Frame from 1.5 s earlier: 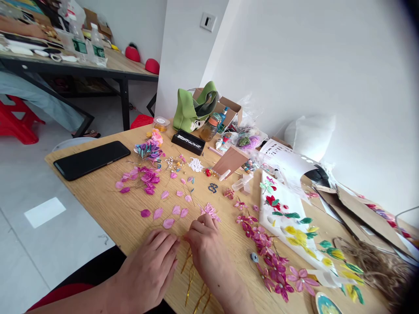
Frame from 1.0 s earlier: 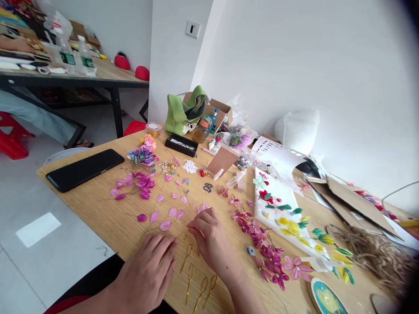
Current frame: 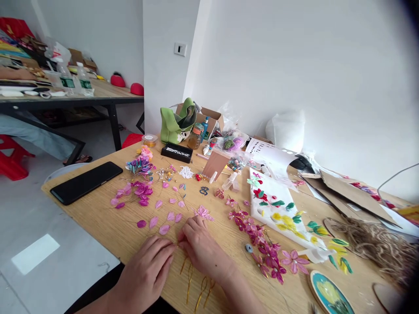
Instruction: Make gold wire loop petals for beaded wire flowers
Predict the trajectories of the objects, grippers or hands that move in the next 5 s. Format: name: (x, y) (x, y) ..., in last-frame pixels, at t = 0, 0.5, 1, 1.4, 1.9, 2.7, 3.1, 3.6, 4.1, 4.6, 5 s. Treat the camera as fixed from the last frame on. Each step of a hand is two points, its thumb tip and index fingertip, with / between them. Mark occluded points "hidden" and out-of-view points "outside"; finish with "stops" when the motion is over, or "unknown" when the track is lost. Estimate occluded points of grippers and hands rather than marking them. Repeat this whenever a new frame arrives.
left hand: (168, 255)/(178, 248) (169, 244)/(170, 252) (177, 240)/(174, 250) (176, 241)/(174, 252) (164, 245)/(174, 252) (174, 264)/(182, 253) stops
right hand: (184, 242)/(181, 244) (184, 236)/(182, 240) (182, 231)/(183, 243) (184, 235)/(185, 243) (188, 239)/(188, 248) (184, 241)/(184, 252) (186, 241)/(185, 253) (185, 243)/(187, 255) (184, 243)/(187, 255) (185, 243)/(188, 255) (188, 236)/(185, 245)

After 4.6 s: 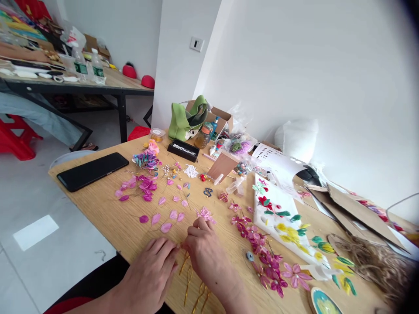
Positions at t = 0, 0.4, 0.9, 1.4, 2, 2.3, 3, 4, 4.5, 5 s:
gold wire loop: (181, 245) (183, 242) (182, 237) (183, 233) (181, 229) stops
gold wire loop: (183, 263) (183, 263) (183, 263) (183, 263) (182, 245) stops
right hand: (186, 243)/(188, 256) (191, 237)/(187, 246) (190, 231)/(185, 239) (192, 243)/(192, 246) (194, 241)/(192, 245) (194, 238)/(192, 244) unknown

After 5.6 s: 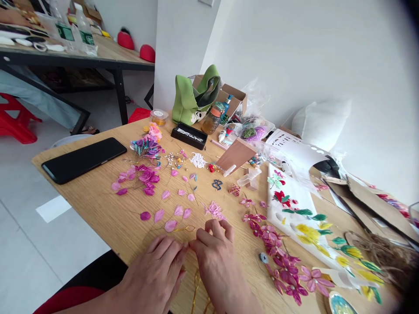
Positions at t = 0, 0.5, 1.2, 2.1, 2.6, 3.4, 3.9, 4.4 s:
gold wire loop: (189, 245) (192, 245) (190, 245) (192, 237) (192, 234) (188, 234) (189, 234) (192, 233)
left hand: (184, 266)/(191, 252) (185, 270)/(192, 252) (185, 268)/(192, 252) (184, 263)/(189, 243) stops
right hand: (190, 239)/(193, 255) (201, 235)/(200, 248) (190, 240)/(197, 258) (203, 231)/(200, 239) (206, 229)/(200, 235) (194, 234)/(196, 247) (192, 234)/(195, 247) (202, 225)/(196, 233)

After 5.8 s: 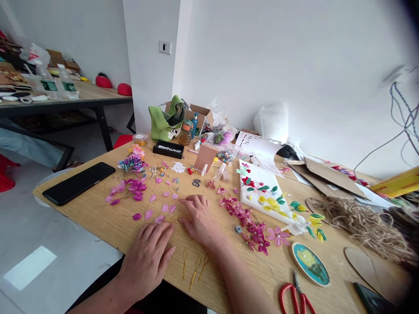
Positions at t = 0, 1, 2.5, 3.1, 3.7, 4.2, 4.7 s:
gold wire loop: (184, 263) (176, 229) stops
left hand: (169, 246)/(175, 229) (165, 244)/(171, 237) (168, 240)/(173, 231) stops
right hand: (181, 218)/(178, 201) (183, 222)/(178, 224) (178, 224)/(179, 234) (178, 224)/(179, 234) (178, 229)/(181, 235) (177, 228)/(181, 235) (179, 224)/(182, 234)

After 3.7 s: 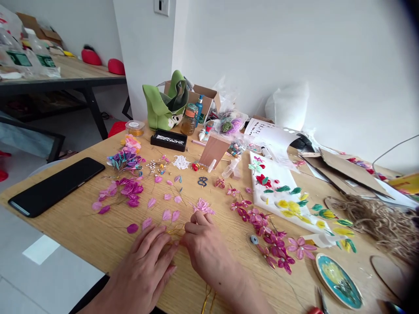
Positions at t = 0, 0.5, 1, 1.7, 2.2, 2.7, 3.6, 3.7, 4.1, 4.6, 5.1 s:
right hand: (183, 242)/(186, 251) (181, 242)/(186, 252) (184, 239)/(188, 252) (181, 243)/(186, 251) (188, 231)/(187, 246) (181, 239)/(185, 253) (187, 234)/(188, 245) (184, 236)/(186, 249) (180, 240)/(187, 252) (187, 232)/(189, 246) (187, 238)/(187, 251)

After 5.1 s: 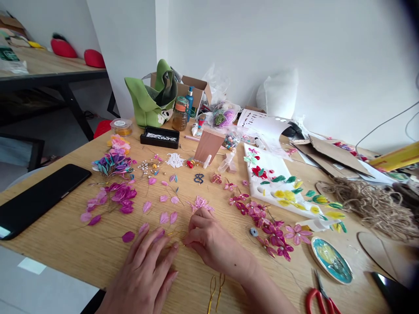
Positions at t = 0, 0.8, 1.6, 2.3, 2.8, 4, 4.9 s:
gold wire loop: (211, 294) (211, 294) (211, 294) (211, 294) (211, 294) (183, 263) (180, 255)
left hand: (174, 269)/(178, 248) (169, 269)/(176, 250) (171, 269)/(176, 249) (169, 268)/(175, 249) (168, 269)/(176, 249) (170, 293)/(183, 284) (169, 286)/(180, 267)
right hand: (187, 241)/(188, 254) (188, 237)/(191, 249) (191, 231)/(190, 240) (187, 235)/(186, 245) (192, 221)/(189, 229) (186, 237)/(186, 247) (187, 260)/(191, 273)

